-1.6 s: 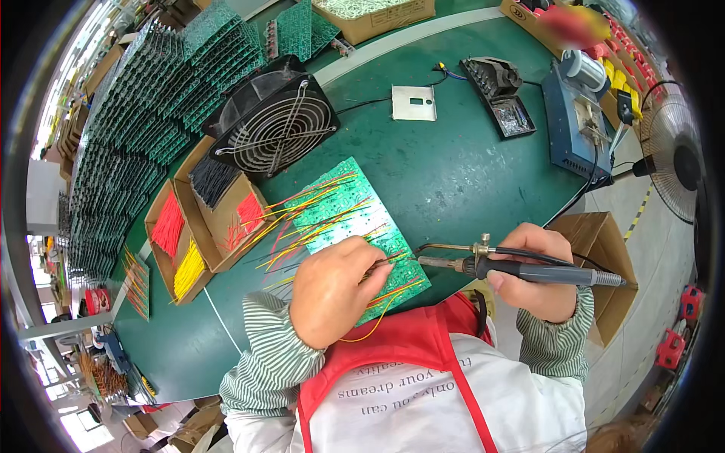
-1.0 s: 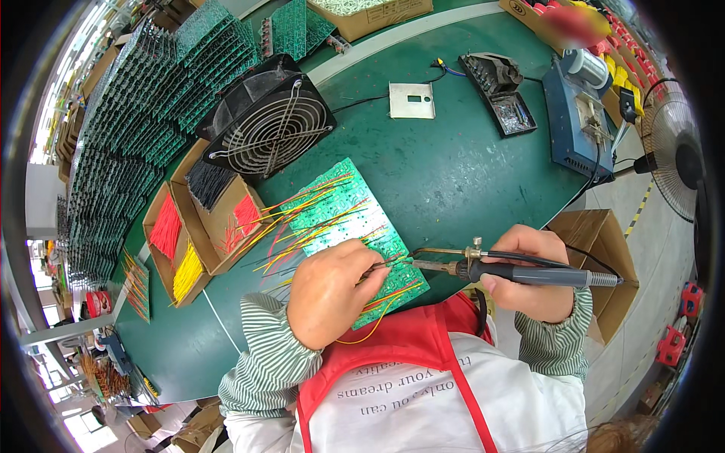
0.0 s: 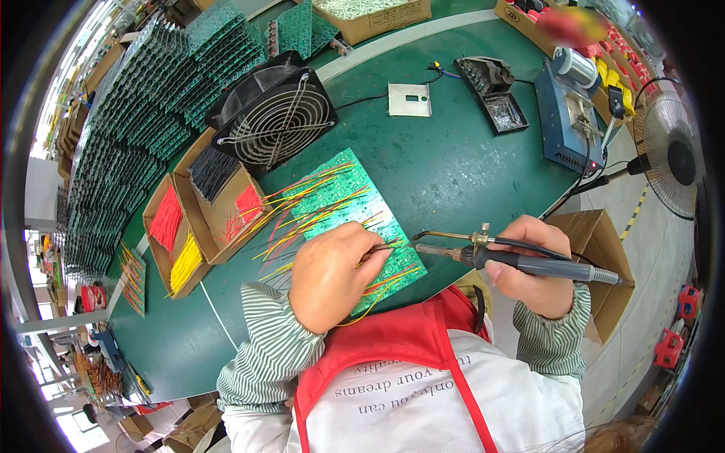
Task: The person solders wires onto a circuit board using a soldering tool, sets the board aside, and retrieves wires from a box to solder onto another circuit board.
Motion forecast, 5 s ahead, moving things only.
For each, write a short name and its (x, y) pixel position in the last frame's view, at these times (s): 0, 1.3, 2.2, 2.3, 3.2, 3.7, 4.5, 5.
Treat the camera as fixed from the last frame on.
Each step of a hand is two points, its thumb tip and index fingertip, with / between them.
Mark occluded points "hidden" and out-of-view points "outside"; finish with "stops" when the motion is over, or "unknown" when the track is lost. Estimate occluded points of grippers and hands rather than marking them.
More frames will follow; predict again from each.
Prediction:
grey soldering iron with solder feeder: (517, 262) (521, 275) (468, 310) (468, 309) (493, 304) (493, 299) (507, 290) (515, 288)
small bunch of black wires: (369, 251) (298, 256) (332, 310) (332, 310) (346, 306) (347, 303) (371, 291) (369, 291)
left hand: (380, 254)/(376, 246) (301, 268)/(298, 260) (348, 309)/(341, 306) (348, 309)/(341, 306) (359, 303)/(355, 299) (363, 302)/(357, 299) (381, 291)/(377, 287) (378, 291)/(376, 288)
right hand: (489, 268)/(499, 251) (494, 283)/(504, 265) (439, 322)/(446, 305) (438, 322)/(445, 304) (463, 314)/(472, 295) (463, 308)/(472, 290) (480, 297)/(488, 282) (489, 298)/(498, 280)

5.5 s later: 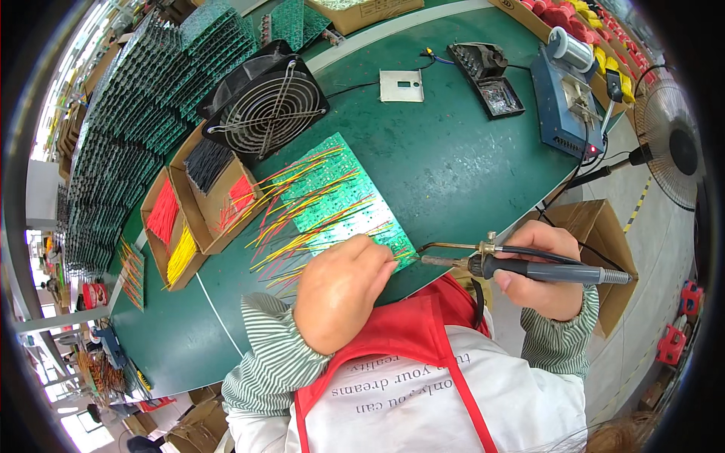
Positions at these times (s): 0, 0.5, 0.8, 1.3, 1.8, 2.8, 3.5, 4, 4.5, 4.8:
grey soldering iron with solder feeder: (526, 268) (520, 266) (520, 267) (523, 238) (491, 204) (482, 191) (481, 192) (472, 183) (465, 179) (427, 173)
small bunch of short red wires: hidden hidden hidden hidden hidden (242, 177) (226, 164) (223, 169) (209, 169) (272, 192)
right hand: (498, 276)/(509, 258) (492, 274)/(502, 257) (493, 274)/(503, 257) (495, 245)/(504, 230) (466, 211)/(474, 197) (455, 200)/(466, 187) (456, 201)/(465, 185) (447, 193)/(457, 177) (441, 190)/(448, 175) (397, 185)/(405, 167)

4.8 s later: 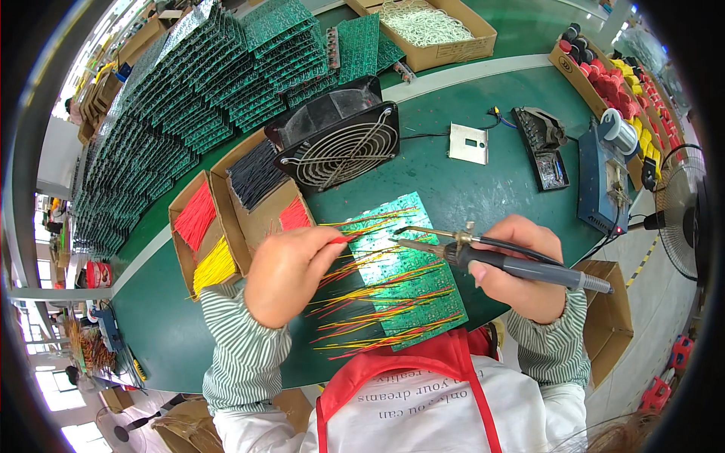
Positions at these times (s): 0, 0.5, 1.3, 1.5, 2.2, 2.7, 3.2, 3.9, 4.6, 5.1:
grey soldering iron with solder feeder: (502, 264) (470, 254) (481, 250) (489, 247) (491, 244) (505, 243) (505, 240) (519, 237) (509, 272) (474, 286)
small bunch of short red wires: (339, 240) (334, 246) (323, 242) (350, 243) (353, 240) (376, 230) (377, 231) (399, 221) (349, 263) (345, 278)
left hand: (336, 246)/(334, 237) (346, 248)/(340, 241) (333, 244)/(328, 238) (353, 244)/(350, 237) (364, 243)/(357, 239) (385, 233)/(378, 228) (384, 233)/(378, 228) (405, 224)/(399, 218) (359, 262)/(354, 256) (357, 278)/(351, 274)
right hand: (476, 271)/(483, 253) (435, 260)/(443, 245) (449, 255)/(455, 240) (458, 254)/(464, 239) (461, 250)/(467, 236) (477, 249)/(482, 235) (479, 246)/(485, 232) (494, 242)/(500, 229) (481, 276)/(490, 262) (441, 291)/(451, 275)

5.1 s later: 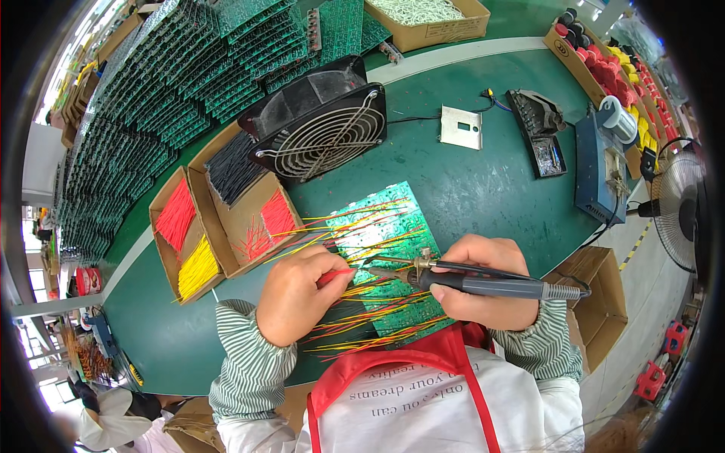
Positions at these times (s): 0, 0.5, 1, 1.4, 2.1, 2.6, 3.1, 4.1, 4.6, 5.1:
grey soldering iron with solder feeder: (473, 284) (491, 282) (495, 276) (502, 273) (513, 268) (532, 265) (531, 262) (487, 312) (487, 309) (498, 312)
small bunch of short red wires: (333, 275) (314, 258) (362, 262) (355, 260) (385, 251) (399, 246) (407, 241) (350, 299) (350, 298) (360, 298)
left hand: (346, 275)/(340, 271) (328, 266)/(323, 262) (366, 266)/(361, 260) (360, 262)/(352, 257) (388, 255)/(382, 250) (399, 249)/(393, 241) (410, 245)/(405, 240) (358, 301)/(354, 295) stops
right hand: (438, 290)/(448, 273) (458, 289)/(468, 270) (463, 282)/(473, 266) (472, 279)/(483, 264) (483, 274)/(492, 258) (506, 272)/(514, 255) (507, 266)/(512, 251) (457, 319)/(465, 303) (456, 317)/(465, 299) (467, 317)/(477, 302)

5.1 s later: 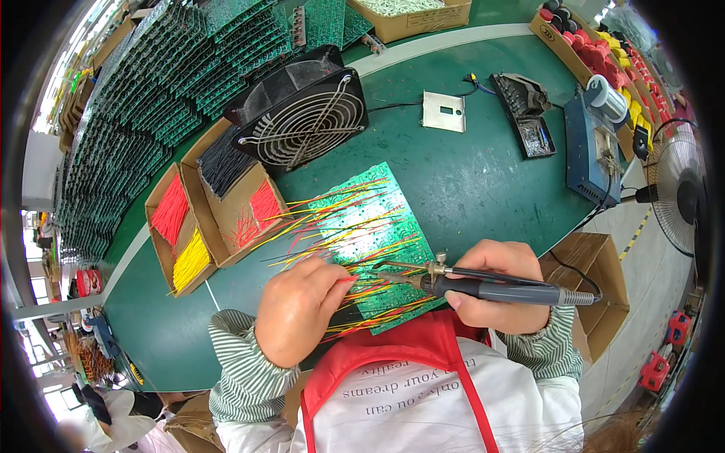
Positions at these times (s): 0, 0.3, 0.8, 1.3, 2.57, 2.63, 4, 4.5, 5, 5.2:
grey soldering iron with solder feeder: (484, 290) (471, 290) (478, 285) (493, 285) (508, 276) (511, 276) (530, 270) (529, 270) (528, 298) (498, 318)
small bunch of short red wires: (344, 280) (338, 278) (338, 278) (360, 271) (381, 261) (381, 261) (397, 252) (398, 247) (349, 281) (348, 307)
left hand: (345, 285)/(341, 277) (347, 280)/(339, 277) (346, 280)/(336, 278) (363, 276)/(357, 270) (384, 263)/(377, 261) (384, 262)/(377, 260) (403, 254)/(394, 251) (403, 254)/(393, 250) (353, 286)/(348, 281) (356, 308)/(351, 305)
right hand: (451, 296)/(461, 280) (438, 297)/(446, 280) (446, 294)/(456, 277) (460, 291)/(472, 274) (480, 282)/(490, 267) (482, 280)/(492, 265) (505, 275)/(513, 260) (504, 274)/(513, 258) (500, 305)/(511, 287) (469, 325)/(480, 308)

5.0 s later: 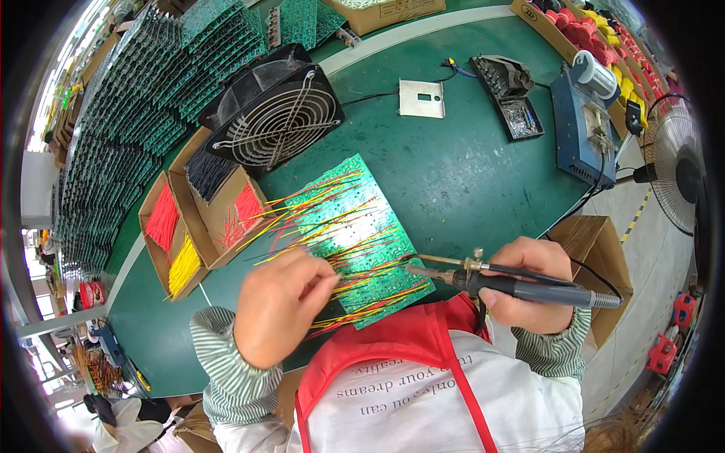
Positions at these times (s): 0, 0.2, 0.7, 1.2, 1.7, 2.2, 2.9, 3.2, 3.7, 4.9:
grey soldering iron with solder feeder: (513, 287) (481, 309) (458, 313) (480, 310) (481, 305) (501, 285) (495, 265) (496, 265) (503, 274) (514, 299)
small bunch of short red wires: (326, 279) (329, 305) (332, 303) (323, 291) (358, 294) hidden hidden hidden hidden hidden
small bunch of short red wires: hidden hidden hidden hidden hidden hidden (249, 194) (241, 192) (226, 184) (345, 289)
left hand: (331, 283)/(326, 278) (337, 306)/(332, 302) (343, 304)/(335, 303) (325, 292)/(322, 290) (359, 296)/(355, 293) (258, 276)/(256, 273) (248, 199)/(241, 198) (243, 196)/(237, 198) (231, 189)/(229, 188) (332, 301)/(331, 292)
right hand: (482, 295)/(493, 276) (450, 317)/(460, 300) (428, 324)/(435, 307) (449, 318)/(458, 301) (451, 312)/(461, 295) (469, 295)/(480, 275) (463, 276)/(474, 254) (464, 275)/(474, 253) (470, 283)/(481, 261) (483, 307)/(495, 289)

